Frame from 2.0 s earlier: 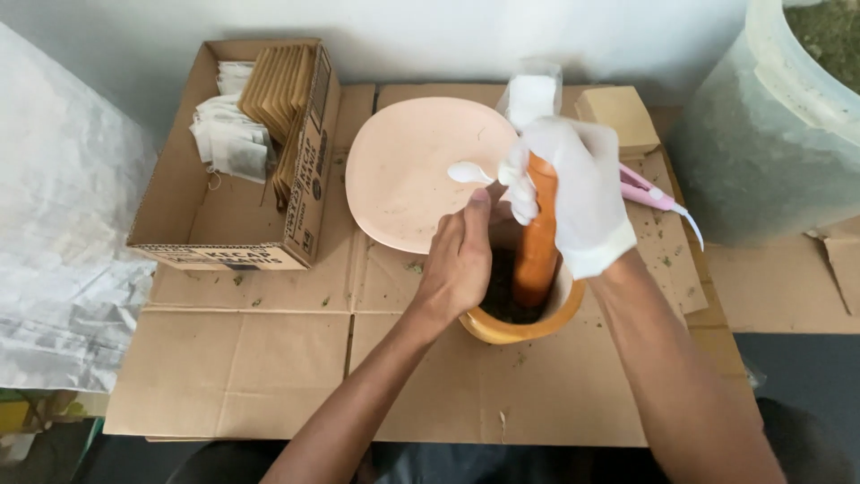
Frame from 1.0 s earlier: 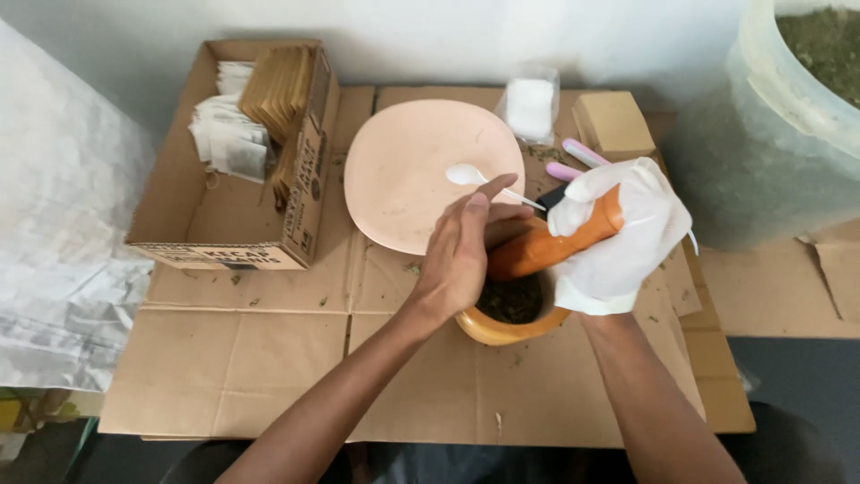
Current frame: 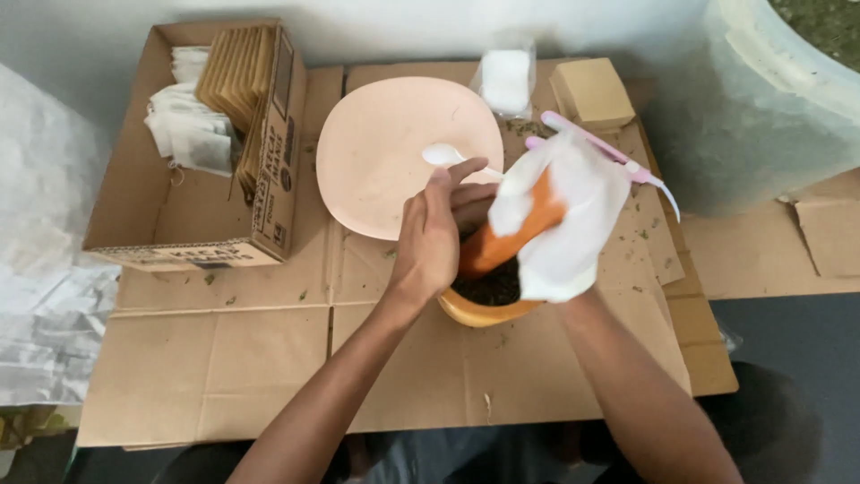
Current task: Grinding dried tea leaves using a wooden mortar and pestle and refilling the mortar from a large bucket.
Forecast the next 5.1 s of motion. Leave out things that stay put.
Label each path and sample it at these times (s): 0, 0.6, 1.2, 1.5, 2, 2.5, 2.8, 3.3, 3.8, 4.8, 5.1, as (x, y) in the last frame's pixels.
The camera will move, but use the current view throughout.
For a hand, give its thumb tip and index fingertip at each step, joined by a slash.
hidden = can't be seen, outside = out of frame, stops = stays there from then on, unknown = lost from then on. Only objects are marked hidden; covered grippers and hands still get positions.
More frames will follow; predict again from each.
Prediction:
wooden pestle: (513, 231) (542, 237) (514, 213) (497, 254) (537, 246) (532, 270) (537, 297) (538, 258) (509, 267) (541, 226) (560, 246)
left hand: (442, 179)/(499, 165) (481, 159)/(538, 192) (455, 161)/(509, 179) (446, 174)/(484, 185) (451, 174)/(522, 187) (445, 175)/(521, 186) (443, 183)/(521, 188) (444, 183)/(512, 191) (441, 183)/(517, 187) (445, 180)/(519, 190) (441, 173)/(506, 184)
right hand: (563, 159)/(510, 209) (597, 167)/(539, 214) (461, 96)/(461, 156) (475, 179)/(472, 225) (564, 187)/(521, 234) (550, 196)/(514, 256) (549, 268)/(526, 306) (525, 200)/(499, 246) (531, 201)/(500, 249) (545, 150)/(521, 201) (604, 168)/(578, 195)

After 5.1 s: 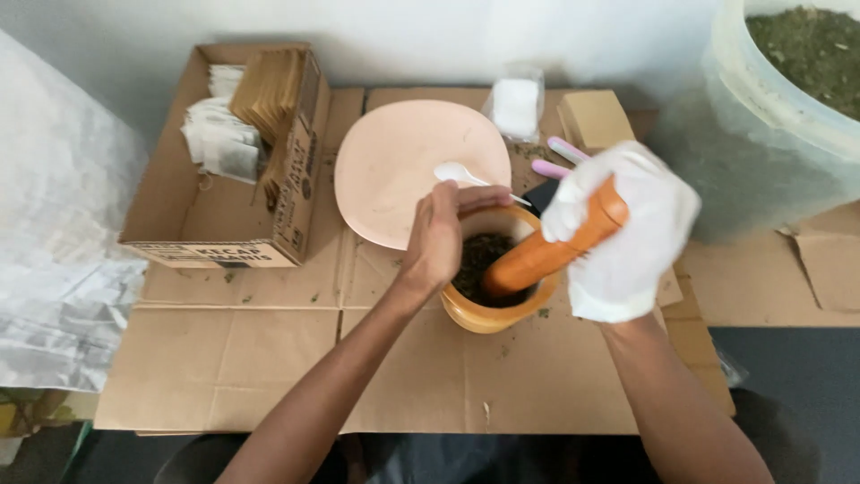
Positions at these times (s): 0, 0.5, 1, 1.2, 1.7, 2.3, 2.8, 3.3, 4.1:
wooden pestle: (555, 245) (532, 212) (532, 221) (526, 238) (534, 253) (554, 248) (551, 240) (542, 234) (503, 256)
left hand: (447, 177)/(508, 189) (453, 185)/(522, 194) (444, 184)/(504, 180) (441, 213)/(485, 200) (516, 179)/(532, 191) (470, 176)/(526, 200) (463, 180)/(521, 207) (469, 185)/(521, 210) (473, 189)/(501, 216)
right hand: (596, 174)/(572, 198) (617, 126)/(567, 157) (534, 147)/(511, 205) (567, 167)/(528, 210) (546, 161)/(531, 221) (603, 162)/(572, 213) (606, 177)/(582, 199) (580, 154)/(543, 201) (469, 185)/(474, 243)

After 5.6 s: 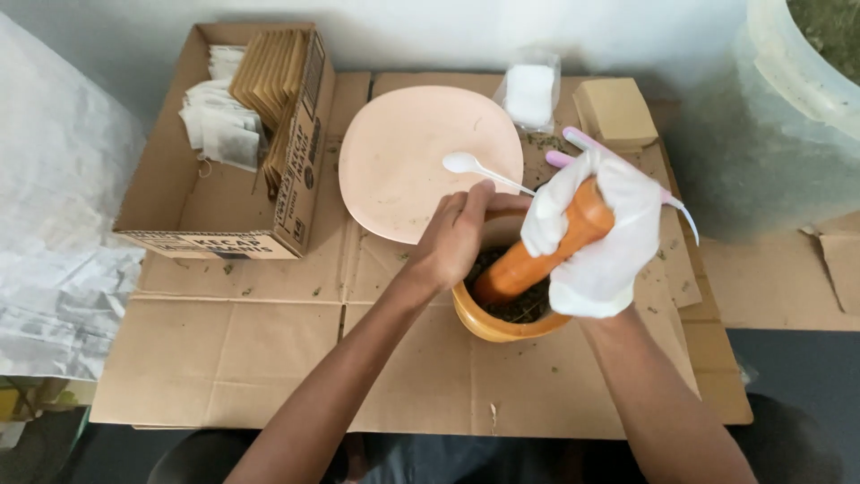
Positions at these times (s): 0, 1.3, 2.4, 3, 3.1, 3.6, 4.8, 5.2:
wooden pestle: (544, 246) (545, 248) (571, 245) (502, 311) (494, 295) (540, 220) (604, 281) (572, 272)
left hand: (489, 180)/(542, 209) (491, 184)/(509, 214) (478, 183)/(539, 216) (478, 189)/(541, 209) (479, 195)/(535, 212) (487, 183)/(541, 207) (465, 202)/(514, 212) (526, 171)/(570, 219)
right hand: (611, 166)/(551, 211) (532, 147)/(520, 212) (617, 163)/(582, 210) (463, 296)/(458, 309) (428, 268)/(433, 273) (495, 120)/(514, 158) (672, 193)/(621, 242) (666, 186)/(612, 228)

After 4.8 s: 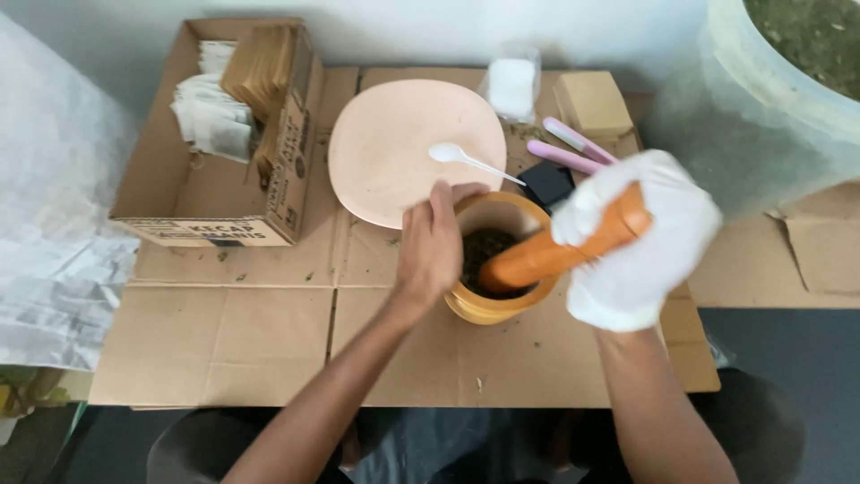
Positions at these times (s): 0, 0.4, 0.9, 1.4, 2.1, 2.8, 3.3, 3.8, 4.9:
wooden pestle: (567, 243) (538, 236) (526, 210) (550, 227) (522, 200) (533, 194) (537, 204) (508, 219) (521, 215)
left hand: (442, 180)/(490, 190) (496, 147)/(542, 194) (487, 149)/(530, 180) (470, 160)/(518, 180) (463, 159)/(493, 182) (463, 162)/(521, 174) (460, 162)/(519, 173) (460, 167)/(513, 181) (455, 170)/(496, 174)
right hand: (624, 160)/(581, 207) (618, 153)/(572, 194) (571, 115)/(560, 142) (593, 164)/(567, 206) (504, 121)/(498, 169) (528, 108)/(498, 164) (578, 99)/(535, 149) (520, 165)/(488, 193) (512, 120)/(505, 173)

